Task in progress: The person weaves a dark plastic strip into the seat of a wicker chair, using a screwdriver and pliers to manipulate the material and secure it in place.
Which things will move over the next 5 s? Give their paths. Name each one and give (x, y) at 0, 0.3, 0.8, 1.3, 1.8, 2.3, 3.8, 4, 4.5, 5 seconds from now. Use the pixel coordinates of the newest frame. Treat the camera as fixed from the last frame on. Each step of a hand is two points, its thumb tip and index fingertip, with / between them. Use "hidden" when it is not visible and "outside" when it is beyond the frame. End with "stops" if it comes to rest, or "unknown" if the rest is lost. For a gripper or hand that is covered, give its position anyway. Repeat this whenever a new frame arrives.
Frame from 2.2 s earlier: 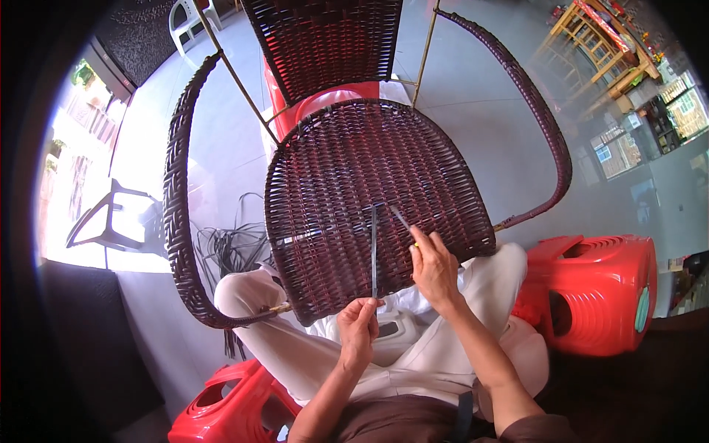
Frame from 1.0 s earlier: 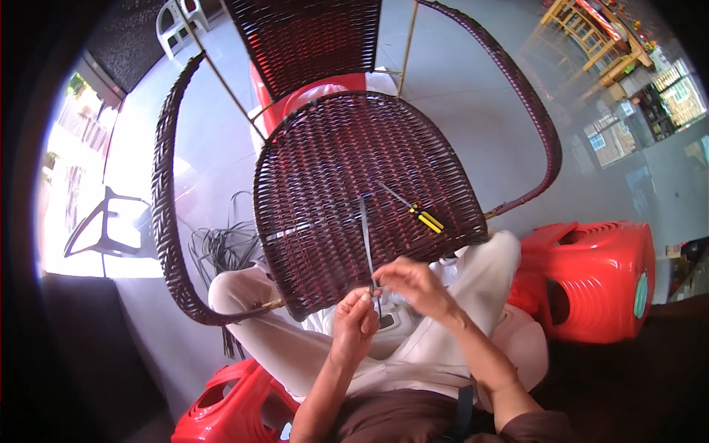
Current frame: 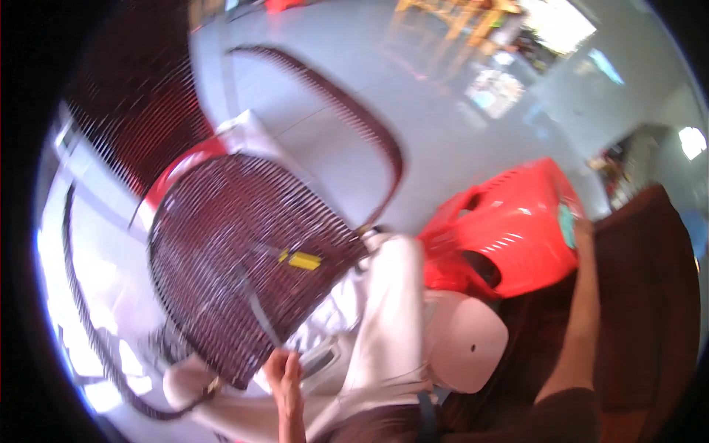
teal-handled scissors: (567, 225) (559, 229) (389, 345) (335, 374) (344, 376) (549, 204) (558, 230) stops
dark plastic weaving strip: (261, 315) (256, 315) (255, 312) (257, 314) (254, 316) (261, 322) (257, 329) (257, 330) (254, 292) (266, 309)
left hand: (287, 357)/(290, 365) (285, 354)/(292, 358) (281, 350)/(288, 355) (286, 353)/(293, 357) (292, 356)/(299, 360) (279, 356)/(282, 362) (254, 374)/(262, 377) (246, 375)/(256, 378) (210, 285)/(217, 288) (237, 275)/(244, 277)
right hand: (557, 218)/(557, 217) (566, 224)/(564, 223) (484, 259)/(463, 263) (381, 379)/(379, 351) (377, 380)/(383, 366) (538, 211)/(548, 209) (263, 301)/(245, 286) (250, 290)/(238, 280) (265, 325)/(267, 318) (281, 337)/(280, 332)

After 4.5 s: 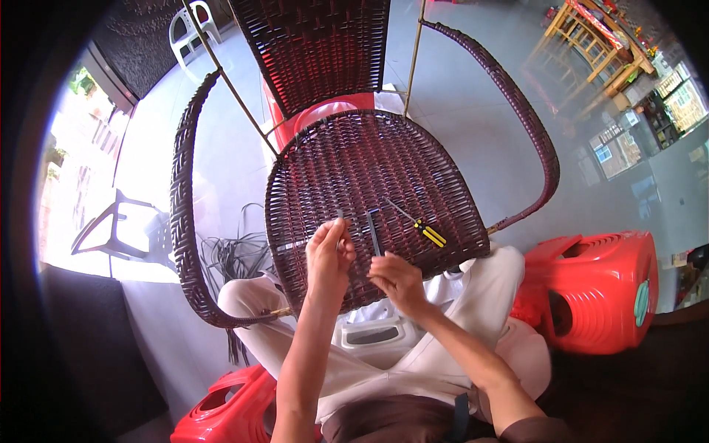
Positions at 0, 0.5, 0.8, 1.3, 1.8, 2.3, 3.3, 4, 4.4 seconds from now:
dark plastic weaving strip: (376, 244) (377, 264) (376, 260) (377, 245) (377, 222) (377, 243) (377, 248) stops
left hand: (338, 220)/(344, 225) (362, 223)/(368, 227) (362, 229)/(367, 227) (364, 226)/(367, 220) (367, 247)/(369, 220) (371, 246)/(373, 222) (367, 244)/(371, 223) (366, 246)/(370, 228) (365, 245)/(370, 229)
right hand: (368, 278)/(374, 273) (376, 294)/(378, 290) (376, 293)/(380, 270) (391, 244)/(390, 233) (390, 222)/(388, 212) (379, 221)/(379, 219) (378, 226)/(374, 216) (375, 223)/(374, 221) (374, 224)/(375, 225)

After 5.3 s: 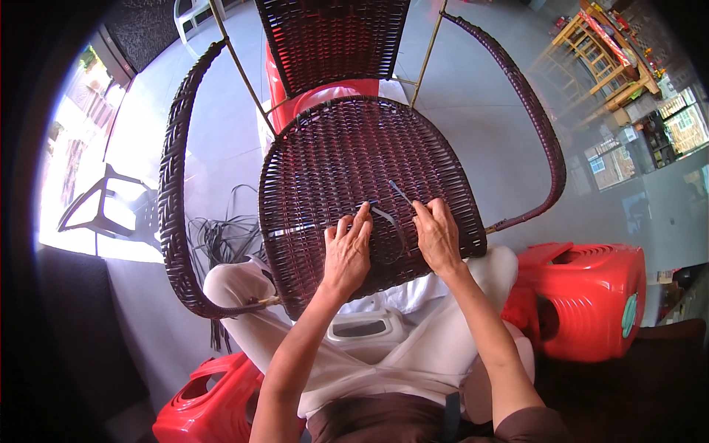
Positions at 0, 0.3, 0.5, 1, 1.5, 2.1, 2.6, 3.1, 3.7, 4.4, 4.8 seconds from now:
yellow and black screwdriver: (411, 203) (400, 217) (396, 216) (392, 215) (392, 211) stops
dark plastic weaving strip: (397, 228) (396, 228) (395, 226) (394, 230) (396, 235) (391, 237) (389, 239) stops
left hand: (361, 241)/(368, 219) (360, 243)/(368, 217) (361, 243)/(369, 217) (361, 242)/(368, 214) (359, 243)/(373, 209) (383, 220)/(368, 205) (380, 211)/(379, 223) (371, 209)/(378, 217) stops
right hand: (418, 217)/(417, 201) (404, 220)/(397, 203) (399, 219)/(392, 204) stops

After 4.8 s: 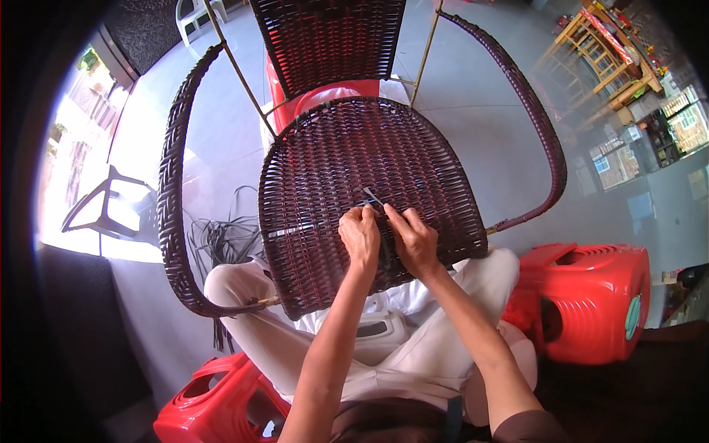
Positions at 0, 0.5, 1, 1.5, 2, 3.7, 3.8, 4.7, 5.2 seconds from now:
dark plastic weaving strip: (387, 244) (387, 245) (383, 244) (382, 242) (385, 242) (382, 236) (383, 236) (374, 224) (378, 221)
left hand: (367, 206)/(372, 215) (366, 203)/(378, 215) (365, 200)/(376, 213) (365, 196)/(375, 209) (370, 206)/(377, 212) (369, 199)/(373, 215) (367, 198)/(366, 208) (350, 211)/(355, 181) (374, 210)/(360, 214)
right hand: (395, 223)/(388, 206) (397, 219)/(394, 204) (391, 209)/(388, 195) (394, 215)/(388, 199) (393, 216)/(388, 200) (389, 210)/(387, 196) stops

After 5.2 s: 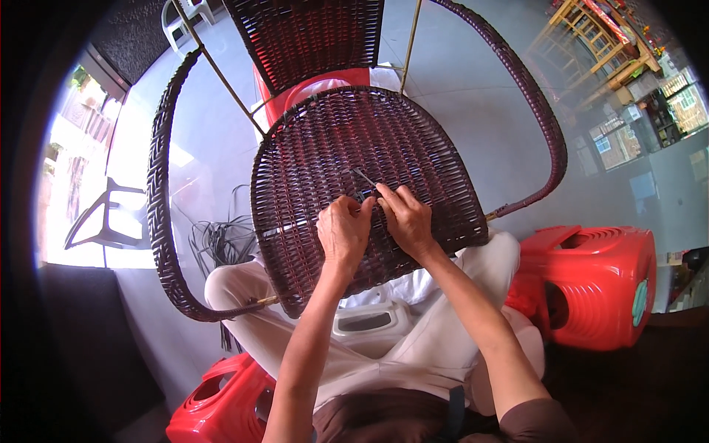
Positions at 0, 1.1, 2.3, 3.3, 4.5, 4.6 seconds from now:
yellow and black screwdriver: (379, 188) (378, 190) (372, 153) (353, 161) (330, 64) (333, 65)
dark plastic weaving strip: (373, 213) (378, 215) (368, 208) (364, 213) (347, 149) (345, 151)
left hand: (368, 201)/(355, 207) (362, 193)/(367, 202) (363, 226)/(367, 231) (372, 247)/(376, 249) (366, 203)/(370, 200) (361, 201)/(363, 199)
right hand: (383, 201)/(381, 184) (384, 201)/(380, 186) (364, 163)/(371, 162) (355, 170)/(357, 163) (325, 75)/(330, 76) (323, 74)/(328, 76)

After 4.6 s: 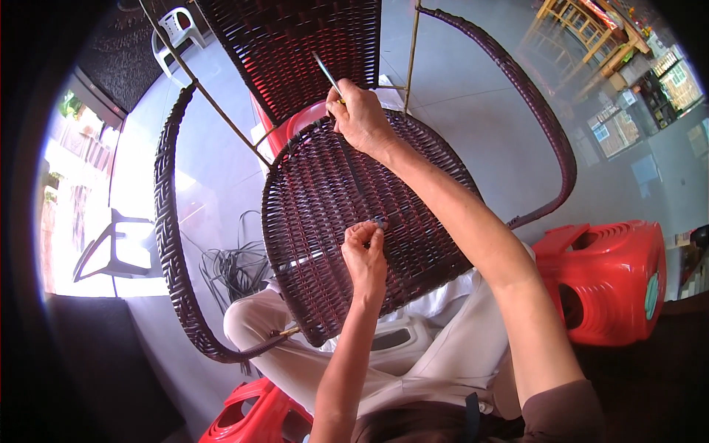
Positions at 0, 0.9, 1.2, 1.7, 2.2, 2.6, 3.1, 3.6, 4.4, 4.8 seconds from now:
yellow and black screwdriver: (337, 90) (312, 60) (317, 56) (341, 41) (346, 40) (358, 26) (355, 4) (423, 208) (542, 248) (594, 177)
dark plastic weaving strip: (357, 177) (341, 155) (337, 154) (334, 142) (348, 148) (343, 151) (345, 148) (366, 253) (361, 263) (359, 262)
left hand: (377, 226)/(378, 223) (359, 190)/(349, 183) (354, 182)/(347, 187) (346, 172)/(350, 178) (349, 135)/(359, 131) (332, 97)/(345, 108) (331, 83)/(346, 87) (372, 283)/(381, 289) (333, 307)/(342, 306) (329, 315)/(339, 316)
right hand: (328, 100)/(333, 102) (293, 73)/(297, 75) (300, 63)/(303, 72) (313, 47)/(320, 56) (319, 44)/(326, 54) (325, 30)/(328, 39) (326, 3)/(328, 16) (409, 216)/(410, 227) (533, 229)/(523, 223) (577, 166)/(577, 170)

